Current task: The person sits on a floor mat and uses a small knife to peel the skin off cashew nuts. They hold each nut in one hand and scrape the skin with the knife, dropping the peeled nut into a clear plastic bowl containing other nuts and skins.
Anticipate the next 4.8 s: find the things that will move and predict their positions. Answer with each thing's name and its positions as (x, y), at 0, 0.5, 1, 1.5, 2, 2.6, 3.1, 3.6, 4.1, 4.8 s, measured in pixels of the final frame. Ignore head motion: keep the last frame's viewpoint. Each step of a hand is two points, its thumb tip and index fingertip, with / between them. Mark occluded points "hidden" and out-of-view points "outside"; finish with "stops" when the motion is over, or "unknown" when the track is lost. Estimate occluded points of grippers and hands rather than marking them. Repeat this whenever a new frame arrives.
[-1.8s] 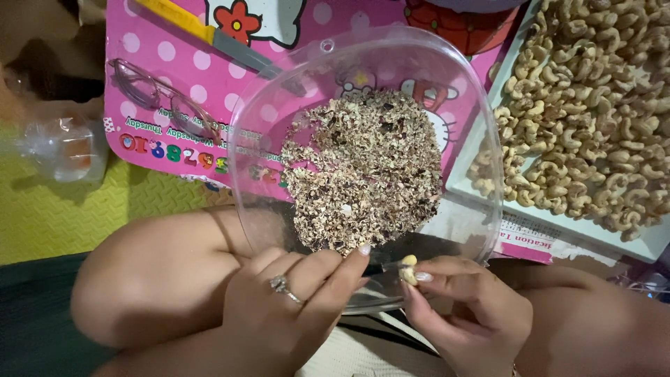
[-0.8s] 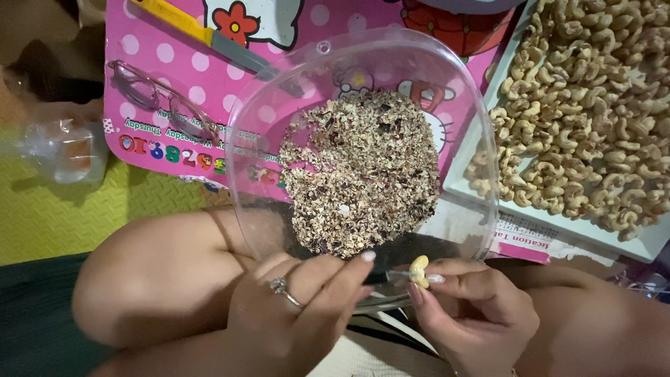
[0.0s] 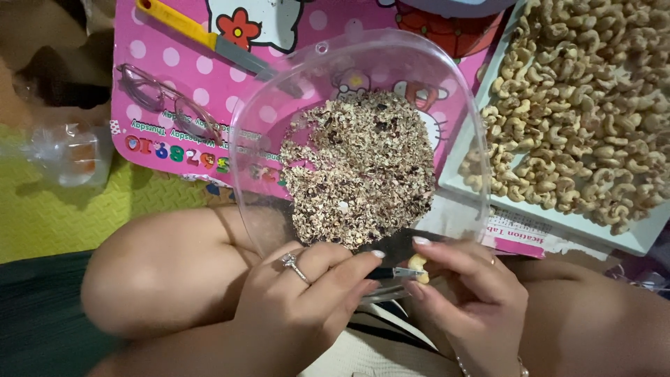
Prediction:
small black-handled knife: (387, 272) (387, 286) (380, 283) (380, 274) (381, 272) (383, 272) (381, 268) (379, 272) (377, 269) (387, 274)
pale cashew nut: (418, 268) (424, 278) (412, 282) (410, 274) (412, 274) (416, 273) (416, 271) (413, 270) (418, 271) (422, 274)
right hand: (410, 283)/(423, 246) (413, 291)/(426, 263) (399, 290)/(412, 259) (397, 279)/(413, 250) (397, 281)/(416, 248) (397, 276)/(414, 250) (400, 280)/(421, 247) (398, 281)/(413, 250) (400, 284)/(419, 250) (405, 294)/(422, 256)

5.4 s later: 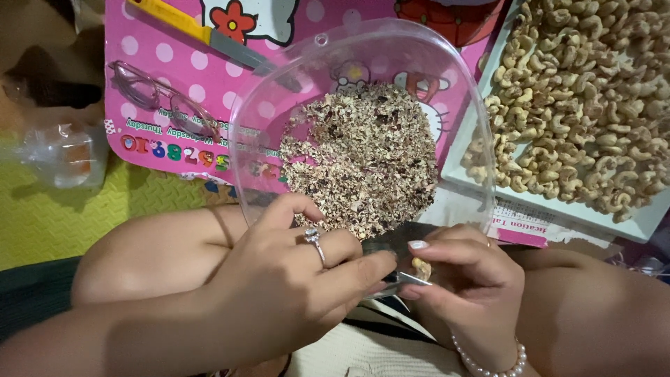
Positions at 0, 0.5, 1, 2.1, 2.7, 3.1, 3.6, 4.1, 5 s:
small black-handled knife: (394, 276) (393, 266) (393, 265) (382, 271) (390, 265) (393, 259) (394, 263) (398, 259) (403, 261)
pale cashew nut: (421, 269) (425, 263) (425, 260) (416, 264) (425, 261) (425, 260) (428, 259) stops
left hand: (377, 267)/(390, 257) (367, 255)/(392, 245) (381, 262)/(388, 244) (360, 259)/(377, 249) (367, 258)/(387, 241) (363, 249)/(386, 237) (383, 257)/(392, 239) (383, 256)/(394, 237) (395, 262)/(397, 243)
right hand: (402, 288)/(420, 248) (403, 271)/(425, 243) (403, 274)/(428, 240) (394, 279)/(415, 248) (401, 275)/(427, 243) (399, 271)/(425, 243) (405, 275)/(430, 240) (409, 266)/(436, 243) (410, 273)/(439, 240)

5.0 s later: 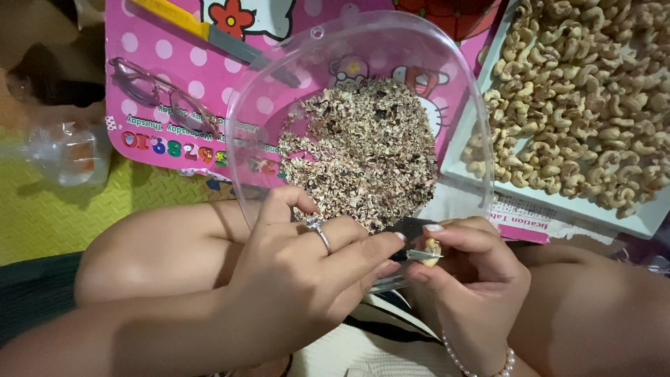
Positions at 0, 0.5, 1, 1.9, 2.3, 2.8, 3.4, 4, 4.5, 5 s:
small black-handled knife: (400, 254) (399, 250) (399, 246) (397, 251) (397, 254) (399, 247) (395, 247) (391, 242) stops
pale cashew nut: (431, 252) (430, 252) (432, 248) (433, 247) (434, 247) (435, 244) (429, 244) (425, 241) (420, 239) (427, 241)
left hand: (393, 255)/(394, 236) (388, 250)/(393, 228) (390, 250)/(394, 228) (373, 249)/(388, 231) (388, 253)/(390, 234) (393, 245)/(390, 228) (387, 247)/(387, 226) (386, 239)/(385, 223) (384, 244)/(383, 219) (385, 240)/(387, 227)
right hand: (408, 267)/(438, 234) (409, 272)/(439, 234) (415, 265)/(436, 227) (415, 256)/(444, 241) (416, 260)/(442, 240) (418, 253)/(444, 238) (416, 258)/(450, 251) (422, 256)/(443, 241) (419, 254)/(446, 253) (426, 255)/(455, 261)

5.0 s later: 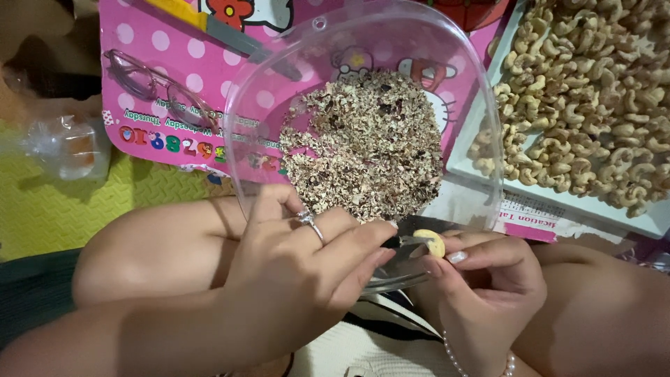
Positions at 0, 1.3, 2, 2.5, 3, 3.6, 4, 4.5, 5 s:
small black-handled knife: (393, 242) (401, 252) (358, 223) (329, 196) (281, 53) (249, 55) (284, 50) (302, 44) (333, 63)
pale cashew nut: (431, 242) (438, 237) (423, 239) (376, 212) hidden hidden hidden hidden hidden
clear plastic bowl of skins: (363, 147) (363, 147) (363, 147) (363, 147) (363, 147) (350, 160) (359, 160) (355, 161) (380, 180)
white tray of cashews: (585, 101) (585, 101) (585, 101) (585, 101) (585, 101) (585, 101) (585, 101) (585, 101) outside
left hand: (388, 242)/(390, 229) (396, 253)/(395, 246) (396, 227)/(390, 234) (368, 217)/(370, 208) outside (277, 81)/(268, 37) (280, 62)/(313, 5) (287, 57)/outside (320, 72)/(367, 17)
right hand: (431, 257)/(460, 263) (435, 253)/(464, 261) (416, 254)/(458, 257) (447, 292)/(456, 275) (614, 115)/(629, 86) (527, 73)/(531, 69) (638, 60)/(630, 34) outside outside

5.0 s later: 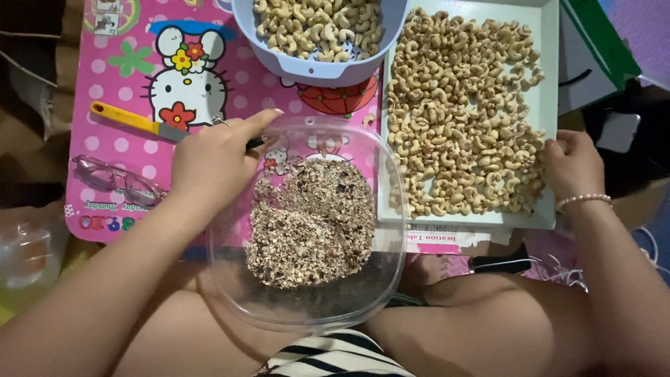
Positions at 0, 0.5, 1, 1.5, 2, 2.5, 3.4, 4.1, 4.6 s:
small black-handled knife: (254, 142) (255, 147) (259, 149) (252, 151) hidden hidden (219, 246) (213, 241) (219, 237)
white tray of cashews: (470, 110) (455, 118) (455, 118) (455, 118) (455, 118) (455, 118) (460, 137) (458, 145) (456, 140)
left hand: (245, 149)/(274, 112) (262, 153)/(280, 123) (263, 156)/(282, 121) (274, 151)/(281, 122) (188, 192)/(183, 147) (210, 225)/(221, 184) (257, 234)/(264, 199) (253, 222)/(258, 193) (254, 226)/(259, 193)
right hand: (551, 137)/(554, 136) (474, 124)/(469, 113) (360, 119)/(372, 112) (478, 141)/(476, 142) (492, 167)/(492, 168) (452, 190)/(450, 180) (399, 235)/(395, 221) (391, 237)/(406, 231) (396, 238)/(391, 228)

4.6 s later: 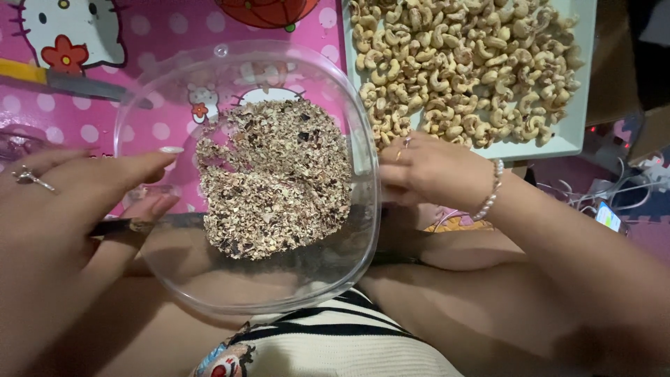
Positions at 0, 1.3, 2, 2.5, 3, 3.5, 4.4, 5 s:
small black-handled knife: (111, 226) (168, 249) (246, 257) (250, 260) (265, 276) (255, 282) (247, 263) (264, 278)
clear plastic bowl of skins: (248, 178) (255, 179) (232, 180) (218, 167) stops
cashew nut with brown skin patches: hidden (497, 127) (296, 244) (296, 251) (307, 259) (308, 264) (305, 257) (301, 265)
left hand: (167, 203)/(169, 158) (206, 269)/(208, 210) (242, 265)/(244, 246) (247, 257)/(249, 241) (262, 271)/(261, 263) (245, 281)/(255, 279) (252, 276)/(241, 244) (260, 277)/(256, 273)
right hand: (384, 191)/(377, 180) (479, 127)/(473, 117) (290, 262)/(294, 224) (285, 275)/(297, 235) (291, 282)/(306, 241) (302, 291)/(304, 244) (292, 270)/(300, 235) (292, 282)/(293, 243)

